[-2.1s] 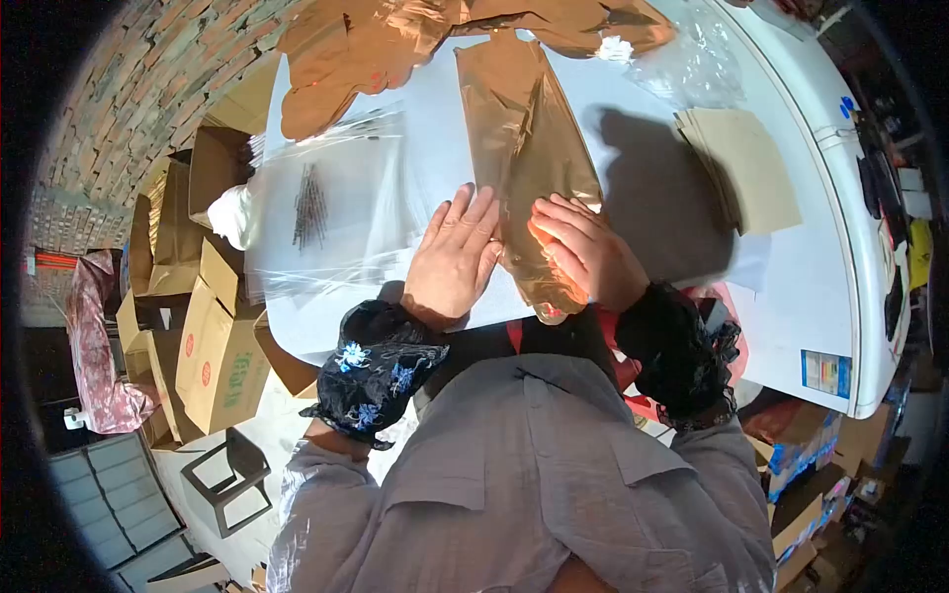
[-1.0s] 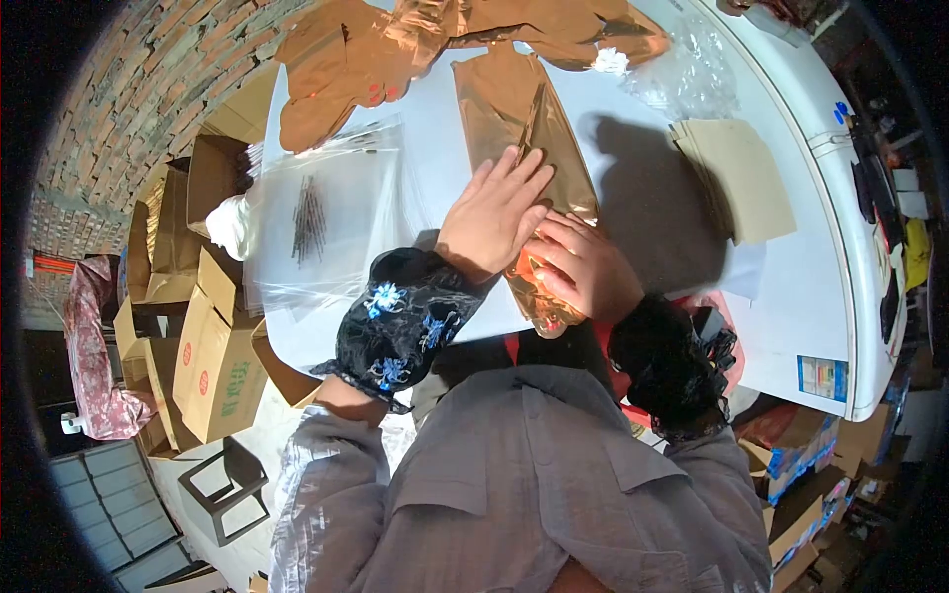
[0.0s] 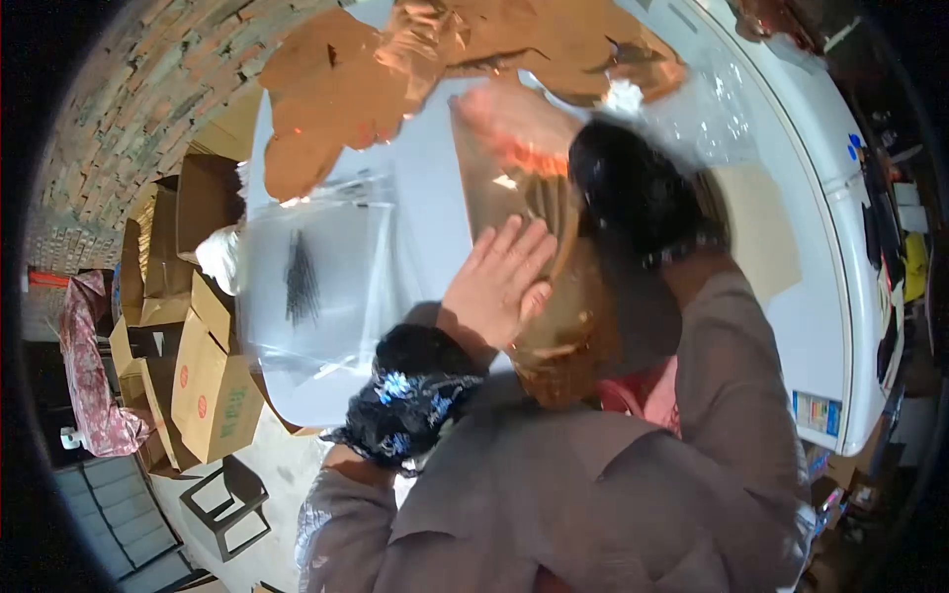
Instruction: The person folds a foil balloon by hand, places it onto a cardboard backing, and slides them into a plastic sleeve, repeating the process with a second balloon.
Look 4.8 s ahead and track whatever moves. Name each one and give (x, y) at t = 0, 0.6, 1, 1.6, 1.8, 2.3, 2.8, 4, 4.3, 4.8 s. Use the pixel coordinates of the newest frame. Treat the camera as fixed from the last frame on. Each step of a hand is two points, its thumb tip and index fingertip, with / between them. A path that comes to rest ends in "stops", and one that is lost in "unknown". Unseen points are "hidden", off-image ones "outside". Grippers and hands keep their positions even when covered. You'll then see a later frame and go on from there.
copper foil balloon: (534, 208) (564, 233) (558, 233) (549, 232) (550, 336) (554, 331) (554, 334) (558, 307) (559, 311) (556, 285)
beige cardboard backing card: (756, 230) (756, 230) (763, 239) (705, 227) (546, 205) (503, 205) (505, 194) (507, 199) (505, 197) (504, 190)
right hand: (479, 120)/(461, 101) (782, 267)/(815, 265) (775, 269)/(796, 275) (761, 286)/(757, 259) (569, 241)/(560, 219) (536, 227)/(529, 195) (540, 222)/(529, 193) (536, 225)/(528, 190) (538, 224)/(528, 191) (546, 216)/(529, 189)

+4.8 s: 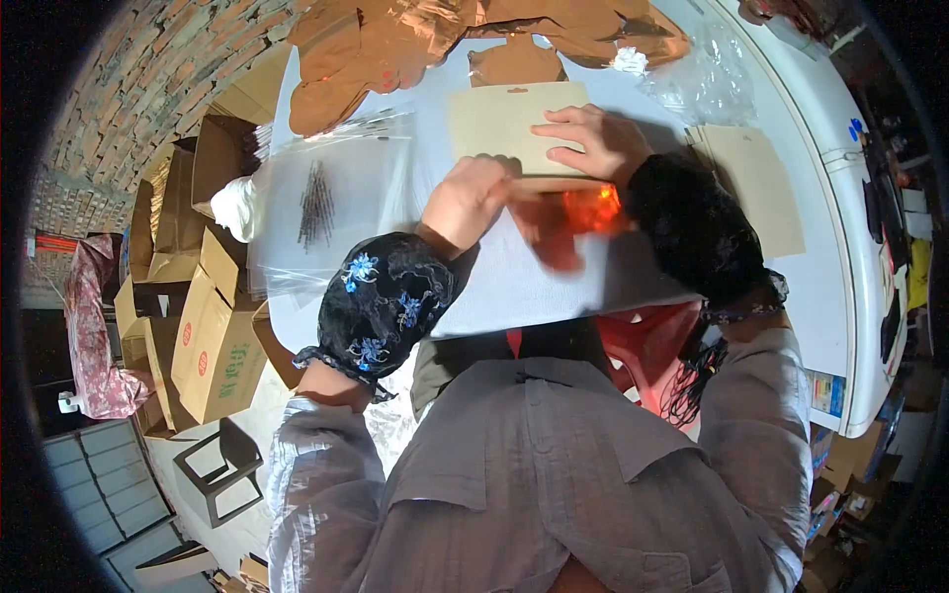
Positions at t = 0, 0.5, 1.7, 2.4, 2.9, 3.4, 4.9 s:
copper foil balloon: (564, 212) (548, 135) (529, 132) (528, 126) (530, 125) (532, 129) (537, 125)
beige cardboard backing card: (517, 130) (474, 114) (524, 117) stops
left hand: (507, 196)/(511, 176) (499, 167)/(490, 168) (483, 171)/(472, 149) (538, 210)/(529, 159) (536, 209)/(528, 160) (538, 211)/(541, 167) (535, 211)/(542, 164)
right hand: (555, 153)/(540, 130) (590, 148)/(577, 126) (555, 214)/(548, 162) (555, 218)/(546, 161) (571, 214)/(576, 155) (606, 135)/(602, 107) (577, 106)/(581, 114)

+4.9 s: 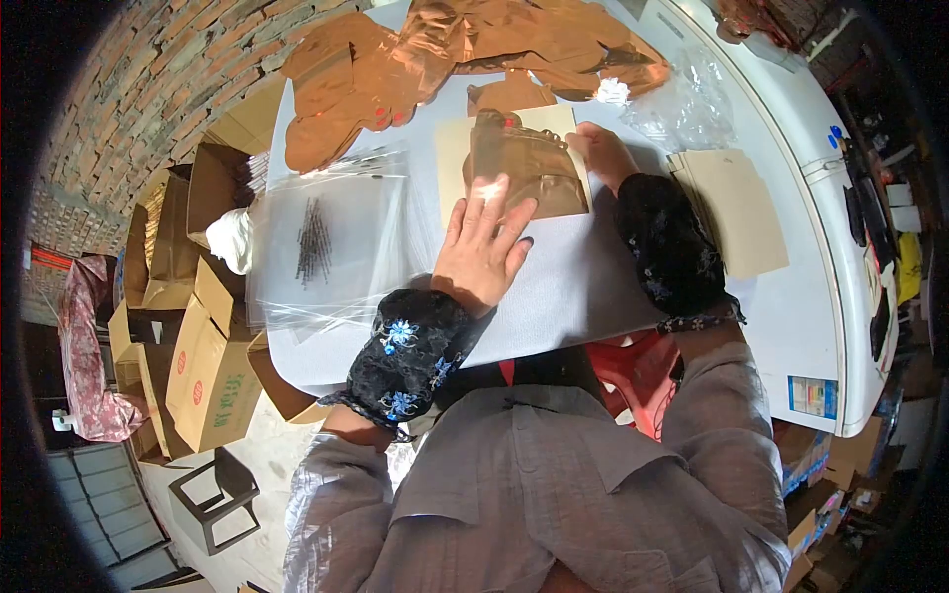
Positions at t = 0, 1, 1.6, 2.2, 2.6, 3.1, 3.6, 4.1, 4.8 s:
copper foil balloon: (525, 163) (525, 166) (525, 167) (522, 169) (522, 168) (520, 169) (514, 105) stops
beige cardboard backing card: (510, 151) (510, 151) (517, 152) (518, 152) (519, 151) (557, 105) (512, 176) stops
left hand: (524, 246)/(530, 201) (512, 230)/(507, 191) (511, 231)/(507, 191) (495, 224)/(458, 174) (521, 244)/(529, 211) (521, 244)/(525, 213) (521, 245)/(525, 220) (521, 247)/(525, 217) (519, 254)/(522, 224)
right hand: (562, 140)/(567, 147) (568, 135)/(567, 143) (569, 148)/(567, 154) (576, 150)/(569, 154) (576, 151)/(570, 155) (613, 119)/(613, 123) (574, 169)/(584, 149) (576, 179)/(572, 162) (527, 199)/(525, 172)

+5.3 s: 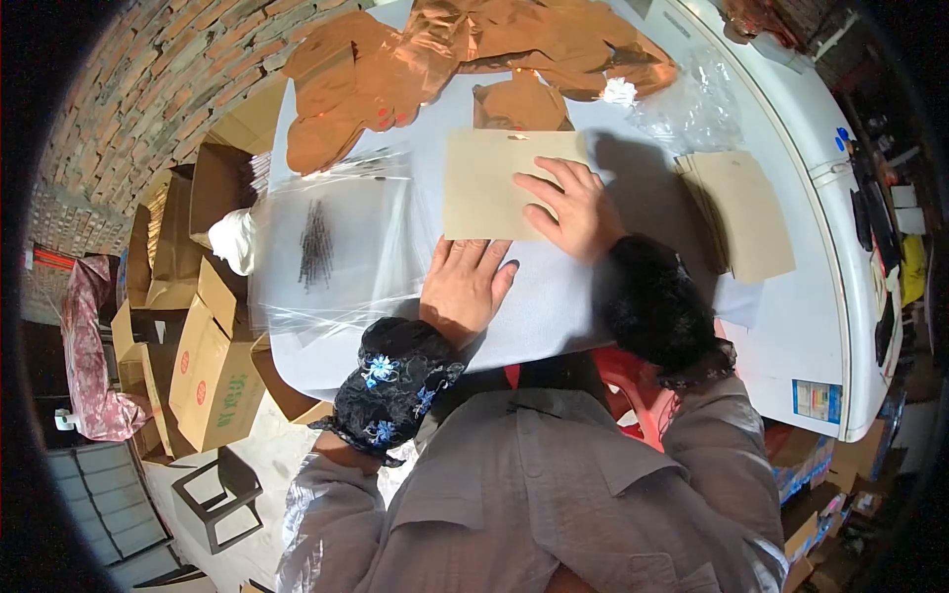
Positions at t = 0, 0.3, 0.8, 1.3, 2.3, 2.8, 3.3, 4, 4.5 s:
copper foil balloon: (520, 105) (522, 113) (522, 108) (521, 109) (544, 147) (531, 159) (532, 162) (535, 169) (531, 176)
beige cardboard backing card: (516, 184) (516, 200) (518, 193) (520, 193) (514, 201) (509, 209) (512, 214) (520, 215) (520, 215)
left hand: (513, 269)/(507, 236) (512, 271)/(505, 242) (498, 273)/(480, 260) (495, 102)/(479, 99) (501, 144)/(512, 141) (497, 189)/(510, 163) (516, 182)/(530, 166) (548, 209)/(554, 178) (522, 177)/(514, 170)
right hand: (535, 210)/(525, 177) (535, 224)/(525, 190) (532, 218)/(524, 179) (530, 217)/(524, 173) (527, 219)/(530, 183) (527, 221)/(547, 207) (527, 217)/(548, 192) (578, 207)/(582, 196) (563, 191)/(559, 164)

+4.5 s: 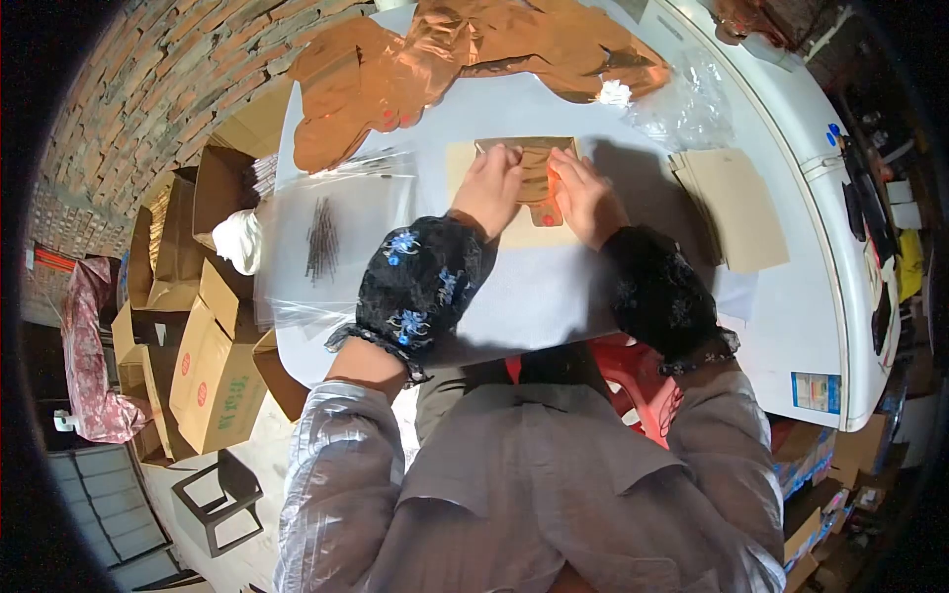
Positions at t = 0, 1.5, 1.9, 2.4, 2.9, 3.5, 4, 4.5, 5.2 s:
copper foil balloon: (531, 173) (536, 171) (542, 172) (548, 175) (548, 173) (552, 181) (550, 178) (548, 176) (543, 173)
beige cardboard backing card: (519, 212) (519, 212) (535, 209) (579, 257) (571, 261) (727, 202) (711, 212) stops
left hand: (522, 174)/(514, 168) (540, 178)/(527, 139) (541, 178)/(530, 139) (542, 178)/(532, 140) (540, 179)/(531, 140) (541, 179)/(534, 141) (539, 183)/(536, 156) (542, 182)/(538, 150) (541, 189)/(530, 154)
right hand: (561, 187)/(557, 162) (573, 177)/(567, 153) (579, 216)/(592, 193) (716, 294)/(714, 265) (621, 289)/(634, 269) (753, 243)/(743, 266) (575, 253)/(575, 221) (561, 239)/(569, 210) (559, 223)/(560, 215)

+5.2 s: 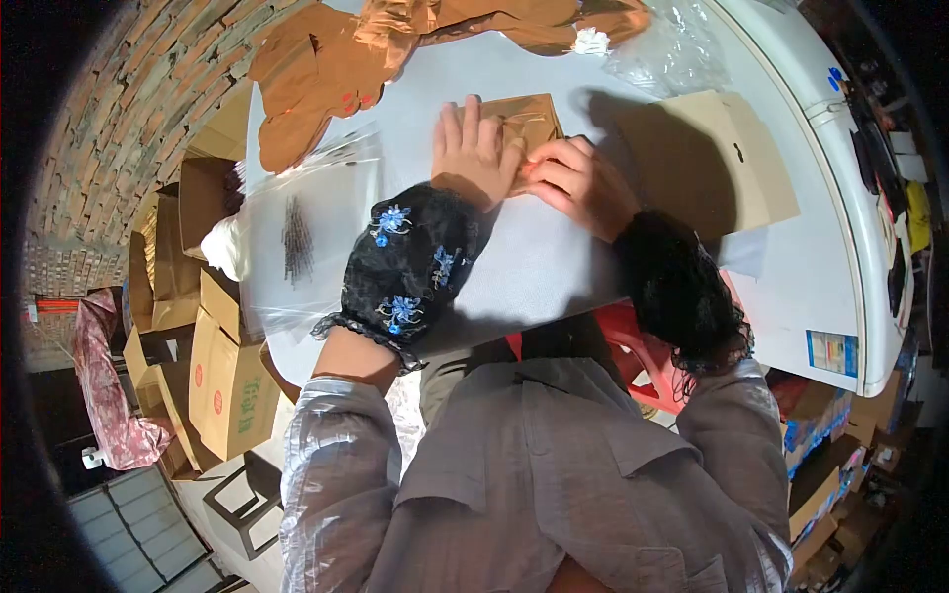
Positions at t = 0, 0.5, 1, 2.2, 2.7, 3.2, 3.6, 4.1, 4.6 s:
copper foil balloon: (516, 136) (511, 142) (503, 139) (505, 141) (503, 140) (506, 139) (502, 134) (505, 134) (550, 138)
left hand: (518, 153)/(502, 117) (493, 156)/(497, 138) (512, 181)/(504, 166) (496, 183)/(502, 172) (490, 201)/(505, 179) (490, 195)/(493, 169) (493, 192)/(502, 174) (494, 189)/(498, 166) (435, 119)/(460, 122)
right hand: (539, 190)/(539, 180) (532, 170)/(542, 168) (524, 169)/(548, 166) (532, 196)/(532, 182) (531, 193)/(528, 180) (526, 187)/(528, 182) (528, 191)/(521, 167) (518, 177)/(520, 162) (594, 147)/(579, 147)

